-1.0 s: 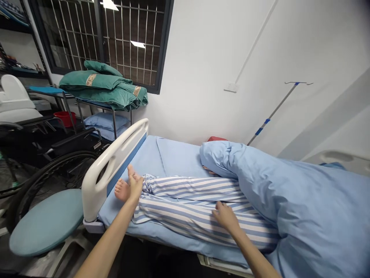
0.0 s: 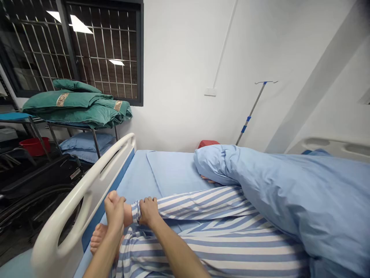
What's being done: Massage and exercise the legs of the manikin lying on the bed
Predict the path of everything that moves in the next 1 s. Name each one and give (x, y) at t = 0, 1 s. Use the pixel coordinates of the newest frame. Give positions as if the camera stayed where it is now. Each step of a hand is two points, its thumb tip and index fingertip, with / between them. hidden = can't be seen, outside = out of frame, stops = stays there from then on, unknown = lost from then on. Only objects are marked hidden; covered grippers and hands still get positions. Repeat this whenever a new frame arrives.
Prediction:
manikin leg in striped pajamas: (194, 205) (299, 183)
left hand: (124, 196)/(116, 191) (346, 122)/(345, 62)
right hand: (140, 220)/(142, 205) (276, 129)/(259, 119)

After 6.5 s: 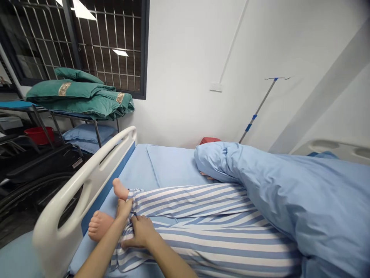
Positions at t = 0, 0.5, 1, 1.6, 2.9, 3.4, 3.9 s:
manikin leg in striped pajamas: (202, 249) (199, 247) (209, 259) (253, 224) (216, 268) (231, 269) (316, 219)
right hand: (123, 247)/(132, 223) (127, 253)/(129, 228) (121, 267)/(127, 234) (239, 190)/(224, 156) (123, 273)/(128, 241) (126, 263)/(133, 231) outside/(328, 131)

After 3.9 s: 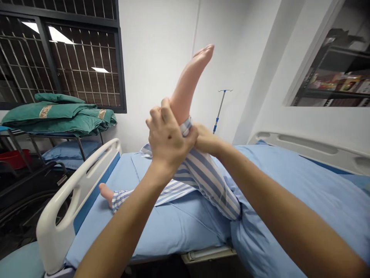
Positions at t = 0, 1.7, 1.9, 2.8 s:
manikin leg in striped pajamas: (205, 174) (183, 206) (182, 181) (178, 209)
left hand: (189, 128)/(169, 100) (119, 188)/(94, 185) (159, 142)/(133, 126) (112, 195)/(101, 194)
right hand: (180, 140)/(171, 134) (119, 203)/(123, 188) (156, 156)/(149, 147) (113, 215)/(118, 195)

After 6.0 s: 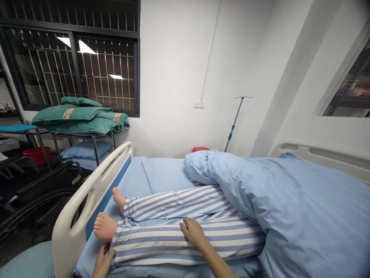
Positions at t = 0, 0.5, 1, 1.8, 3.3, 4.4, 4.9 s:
manikin leg in striped pajamas: (176, 203) (176, 203) (176, 203) (176, 203) (186, 183) (191, 172) (185, 188)
left hand: (112, 247)/(111, 242) (142, 230)/(141, 223) (142, 218)/(141, 222) (143, 220)/(142, 222) (149, 198)/(150, 189) (165, 197)/(163, 190) (145, 191)/(148, 182)
right hand: (182, 222)/(182, 223) (184, 222)/(184, 226) (185, 223)/(184, 227) (179, 218)/(177, 217) (176, 192)/(173, 190) (184, 186)/(183, 185) (173, 197)/(170, 198)

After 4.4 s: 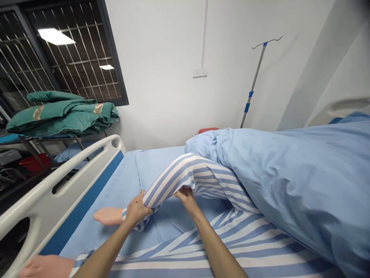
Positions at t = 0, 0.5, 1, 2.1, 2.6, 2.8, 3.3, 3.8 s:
manikin leg in striped pajamas: (186, 169) (178, 196) (197, 160) (187, 177) (183, 194) (191, 182) (200, 164) (189, 167)
left hand: (150, 210)/(148, 198) (114, 208)/(122, 192) (157, 199)/(152, 187) (132, 206)/(133, 189) (118, 201)/(125, 187) (127, 202)/(130, 189) (163, 204)/(157, 192) (153, 206)/(149, 193)
right hand: (176, 192)/(175, 190) (160, 211)/(157, 212) (183, 182)/(180, 174) (173, 194)/(170, 190) (165, 202)/(161, 203) (170, 194)/(168, 194) (186, 184)/(184, 172) (179, 188)/(176, 181)

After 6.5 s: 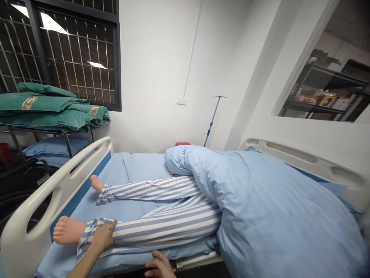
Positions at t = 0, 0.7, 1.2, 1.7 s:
manikin leg in striped pajamas: (159, 230) (164, 225) (185, 196) (188, 190)
right hand: (152, 263)/(152, 256) (168, 243)/(165, 241) (191, 220)/(186, 207) (197, 209)/(191, 201)

